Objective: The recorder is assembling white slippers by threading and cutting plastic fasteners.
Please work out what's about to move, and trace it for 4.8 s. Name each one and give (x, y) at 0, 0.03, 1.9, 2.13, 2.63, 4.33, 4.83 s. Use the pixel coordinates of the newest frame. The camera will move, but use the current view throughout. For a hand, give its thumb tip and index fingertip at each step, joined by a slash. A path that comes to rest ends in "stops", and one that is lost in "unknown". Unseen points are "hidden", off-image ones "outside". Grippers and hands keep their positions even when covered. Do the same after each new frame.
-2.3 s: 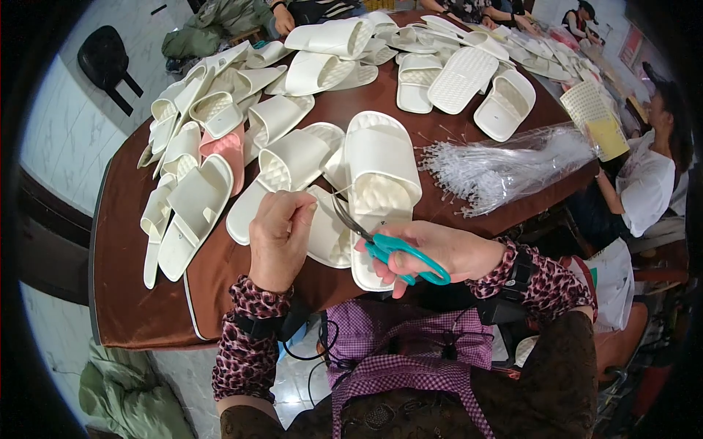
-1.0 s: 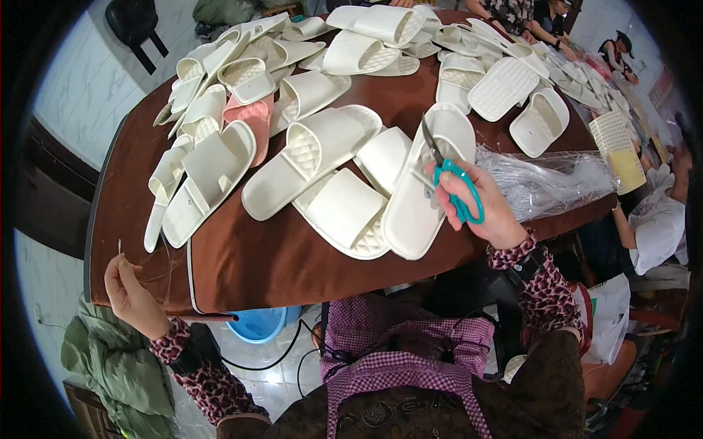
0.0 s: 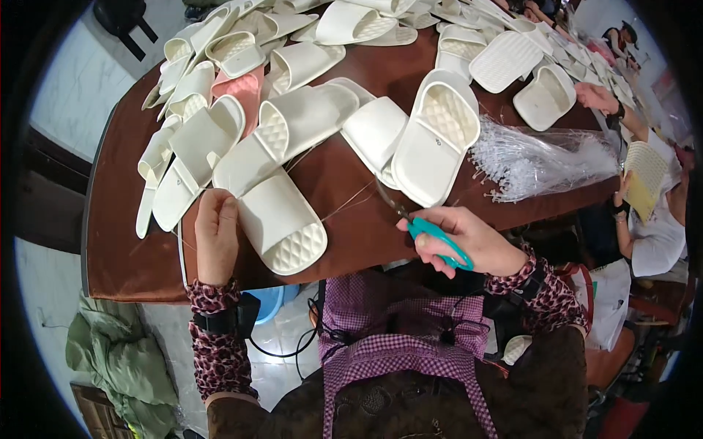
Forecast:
teal-handled scissors: (421, 227) (420, 226) (395, 235) (392, 237) (402, 237) (568, 146) (534, 126)
thin clear plastic strand: (182, 238) (183, 240) (295, 279) (273, 306) hidden hidden hidden
left hand: (230, 200)/(236, 201) (229, 200)/(234, 201) (313, 304)/(312, 300) (273, 328)/(273, 328) (255, 323)/(258, 323) (209, 310)/(211, 306) (229, 247)/(226, 227)
right hand: (416, 243)/(403, 235) (418, 240)/(404, 232) (396, 245)/(379, 245) (395, 246)/(376, 244) (398, 249)/(380, 240) (563, 158)/(570, 137) (538, 150)/(538, 143)

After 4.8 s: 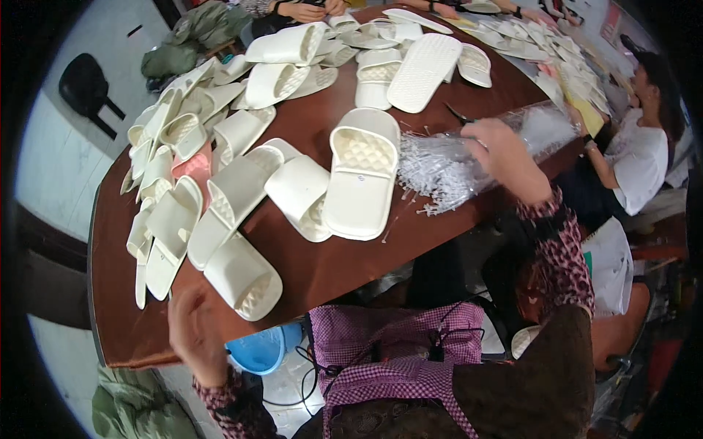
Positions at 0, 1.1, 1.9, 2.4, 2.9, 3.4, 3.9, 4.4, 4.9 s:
teal-handled scissors: (466, 122) (482, 128) stops
white slipper with size sticker: (362, 173) (301, 220) (362, 180) stops
white slipper: (231, 203) (221, 161) (292, 186) (294, 199) stops
clear plastic loop fastener: hidden hidden hidden hidden (441, 143) (310, 231) (299, 248) (308, 285) (339, 318)
left hand: (202, 303)/(197, 287) (208, 173)/(215, 178) (299, 176)/(299, 191) (292, 202)/(289, 193) (309, 235)/(303, 221) (315, 237)/(311, 230) (217, 249)/(225, 240) (245, 249)/(245, 244) (279, 286)/(289, 281)
right hand: (473, 145)/(472, 138) (311, 196)/(295, 171) (419, 159)/(412, 144) (430, 202)/(424, 195) (448, 146)/(446, 141) (341, 237)/(330, 228) (358, 236)/(349, 224) (375, 239)/(363, 227) (388, 279)/(382, 268)

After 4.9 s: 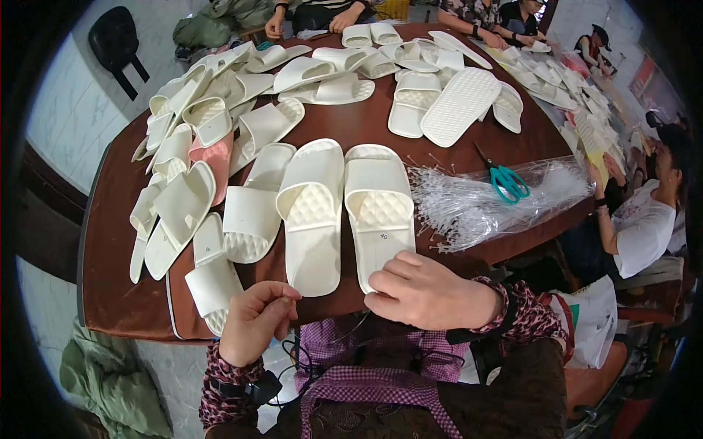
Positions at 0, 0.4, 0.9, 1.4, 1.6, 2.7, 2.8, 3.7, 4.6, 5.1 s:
white slipper: (312, 215) (312, 215) (312, 210) (313, 208) (316, 209) (338, 211) stops
clear plastic loop fastener: (338, 338) (347, 328) (369, 204) (390, 144) (379, 152) (345, 139) (344, 141) (342, 142) (355, 129) (355, 143)
left hand: (283, 297)/(294, 294) (296, 269)/(305, 267) (357, 239)/(321, 190) (355, 232)/(326, 187) (355, 231)/(327, 194) (342, 240)/(335, 215) (372, 275)/(373, 261) (532, 388)/(544, 385) (346, 122)/(351, 121) (347, 136)/(350, 141)
right hand: (390, 309)/(387, 300) (394, 309)/(392, 301) (392, 226)/(389, 217) (403, 140)/(410, 142) (386, 145)/(396, 144) (360, 131)/(353, 130) (354, 134)/(350, 132) (351, 140)/(350, 141) (360, 125)/(356, 123) (366, 125)/(364, 124)

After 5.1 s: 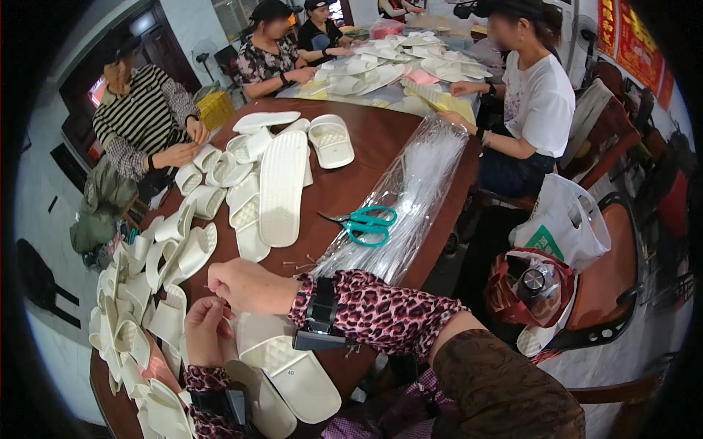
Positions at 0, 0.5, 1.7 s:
right hand: (219, 286)/(219, 286) (222, 289)/(220, 286) (226, 300)/(223, 300)

